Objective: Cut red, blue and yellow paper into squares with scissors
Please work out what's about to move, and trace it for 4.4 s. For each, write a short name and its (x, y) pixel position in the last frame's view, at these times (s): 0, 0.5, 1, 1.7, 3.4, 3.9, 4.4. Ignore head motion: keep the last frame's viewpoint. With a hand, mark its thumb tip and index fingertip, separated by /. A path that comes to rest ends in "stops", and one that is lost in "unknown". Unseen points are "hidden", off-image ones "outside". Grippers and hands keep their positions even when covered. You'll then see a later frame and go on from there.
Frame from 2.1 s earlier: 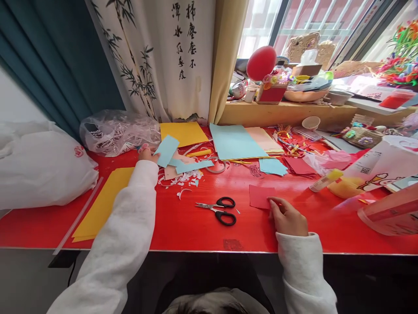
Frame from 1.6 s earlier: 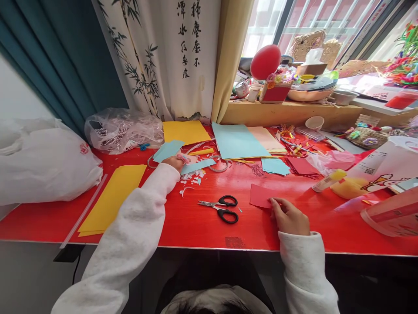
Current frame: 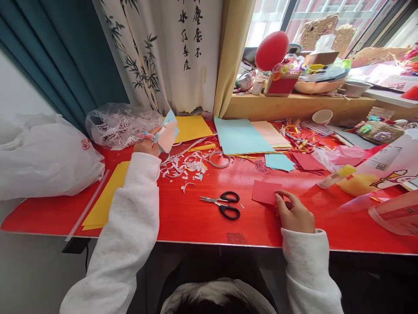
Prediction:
small light blue paper rectangle: (169, 122) hidden hidden hidden hidden (179, 166) (179, 166)
irregular light blue paper scrap: (159, 135) hidden hidden (196, 155) (188, 154) stops
peach paper scrap: (168, 137) (185, 156) (201, 173) (201, 173) (190, 161) stops
right hand: (277, 196)/(277, 193) (279, 196)/(285, 188) (278, 195)/(281, 191) (277, 196)/(279, 192) (276, 197)/(276, 198) stops

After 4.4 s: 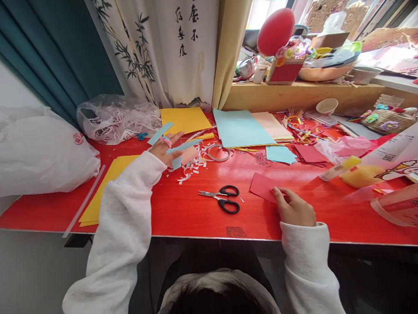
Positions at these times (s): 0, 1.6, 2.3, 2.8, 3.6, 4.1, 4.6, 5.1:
small light blue paper rectangle: (176, 162) (176, 162) (176, 162) (176, 162) (176, 162) (178, 165) (179, 168) (181, 171)
peach paper scrap: (189, 155) (189, 155) (189, 155) (189, 155) (188, 155) (191, 163) (193, 167) (193, 169)
left hand: (186, 153)/(184, 134) (176, 175)/(175, 176) (178, 179)/(185, 177) (179, 180)/(184, 173) (190, 172)/(194, 165) (190, 172)/(194, 168) (190, 173)/(194, 170) (185, 162)/(185, 155)

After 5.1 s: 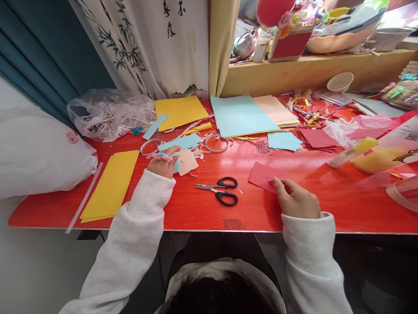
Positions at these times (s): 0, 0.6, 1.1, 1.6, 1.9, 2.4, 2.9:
left hand: (178, 155)/(179, 148) (166, 151)/(169, 156) (178, 160)/(176, 146) (171, 150)/(169, 146) (172, 153)/(171, 148) (169, 154)/(171, 152) (167, 168)/(173, 159)

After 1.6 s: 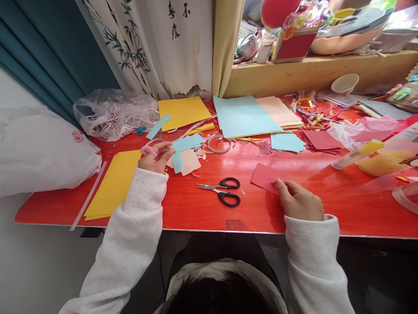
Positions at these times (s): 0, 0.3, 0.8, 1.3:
left hand: (174, 150)/(172, 146) (175, 153)/(174, 148) (172, 154)/(174, 152) (170, 168)/(176, 159)

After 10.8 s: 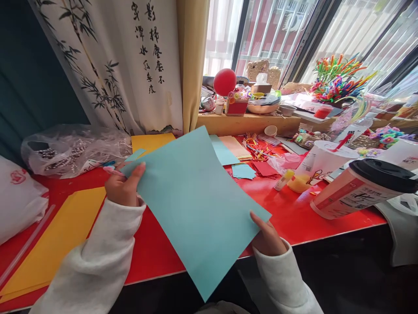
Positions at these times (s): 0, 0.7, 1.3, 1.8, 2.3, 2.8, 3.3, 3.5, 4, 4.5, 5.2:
large light blue paper sheet: (196, 205) (224, 246) (207, 241) (208, 243) (205, 247) (207, 248) (205, 250) (205, 251) (214, 252) (219, 240) (207, 242)
left hand: (143, 163)/(136, 166) (161, 210)/(197, 226) (194, 193)/(188, 180) (195, 194)/(189, 183) (197, 195)/(193, 191) (194, 191)/(191, 192) (194, 193)/(192, 192) (194, 192)/(192, 193) (191, 191)/(190, 192) (199, 190)/(200, 193) (203, 190)/(202, 200)
right hand: (255, 209)/(240, 199) (244, 203)/(239, 197) (221, 198)/(218, 192) (226, 196)/(223, 194) (226, 194)/(224, 198) (227, 195)/(237, 207) (229, 195)/(231, 206) (228, 195)/(226, 202) (231, 191)/(229, 201) (211, 187)/(213, 177) (198, 181)/(202, 183)

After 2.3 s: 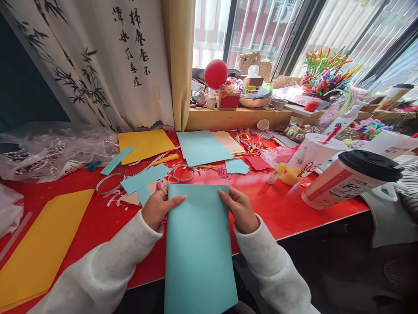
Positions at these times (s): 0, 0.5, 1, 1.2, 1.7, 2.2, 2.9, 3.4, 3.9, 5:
large light blue paper sheet: (199, 247) (201, 248) (199, 250) (199, 251) (208, 251) (213, 239) (201, 242) (212, 195) (206, 223) (198, 220)
left hand: (189, 194)/(185, 190) (185, 190)/(183, 191) (186, 192)/(184, 191) (186, 191)/(184, 192) (182, 190)/(182, 191) (192, 188)/(193, 192) (195, 189)/(195, 198) (165, 214)/(165, 242) (188, 176)/(183, 181) (187, 177)/(183, 178)
right hand: (220, 191)/(218, 195) (220, 192)/(231, 203) (222, 192)/(225, 203) (222, 192)/(220, 199) (225, 188)/(223, 198) (204, 185)/(206, 174) (190, 179)/(195, 181) (216, 146)/(223, 149) (178, 166)/(185, 171) (175, 170)/(182, 176)

